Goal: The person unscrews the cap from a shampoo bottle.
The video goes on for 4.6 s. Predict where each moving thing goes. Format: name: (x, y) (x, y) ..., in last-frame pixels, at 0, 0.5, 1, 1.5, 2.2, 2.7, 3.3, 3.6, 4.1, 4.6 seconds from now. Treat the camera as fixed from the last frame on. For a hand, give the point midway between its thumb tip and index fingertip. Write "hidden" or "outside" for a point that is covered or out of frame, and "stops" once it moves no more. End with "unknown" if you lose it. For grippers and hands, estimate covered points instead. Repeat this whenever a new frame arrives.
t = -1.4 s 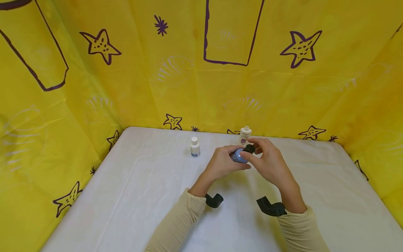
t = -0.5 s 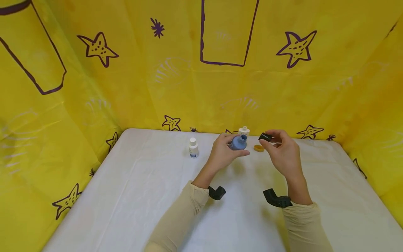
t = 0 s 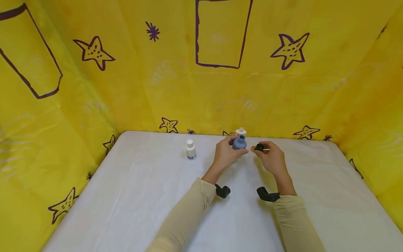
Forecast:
blue bottle: (239, 144) (240, 150) (240, 154) (240, 154) (233, 157) stops
black bottle cap: (259, 147) (255, 155) (254, 158) (254, 159) (251, 160) stops
left hand: (242, 143) (241, 149) (241, 152) (238, 149) (210, 136) (188, 134) (186, 142) (187, 145) (190, 148) (190, 148)
right hand: (258, 147) (253, 157) (251, 160) (254, 158) (254, 140) (225, 137) (196, 142) (187, 143) stops

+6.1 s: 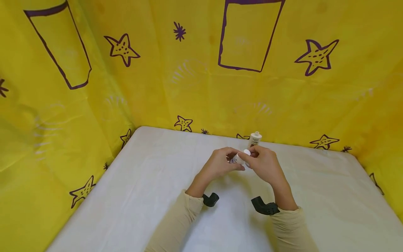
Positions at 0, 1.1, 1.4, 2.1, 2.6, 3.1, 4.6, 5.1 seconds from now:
right hand: (241, 156) (246, 155) (245, 156) (248, 153) (246, 156) (244, 153) (250, 152) (245, 154)

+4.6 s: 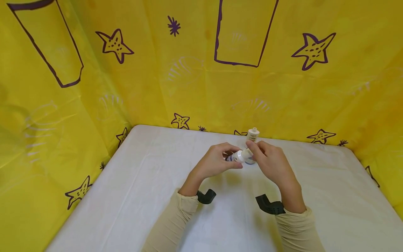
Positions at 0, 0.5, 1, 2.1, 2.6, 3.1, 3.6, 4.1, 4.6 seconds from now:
small white bottle: (236, 157) (235, 157) (235, 156) (238, 158) (238, 158) (238, 159) (238, 158) (243, 159) (244, 160)
white bottle cap: (247, 153) (247, 152) (247, 151) (248, 153) (248, 153) (249, 154) (251, 153) (269, 152) (267, 160)
right hand: (248, 148) (242, 151) (243, 147) (245, 149) (245, 153) (244, 151) (246, 153) (266, 151) (265, 164)

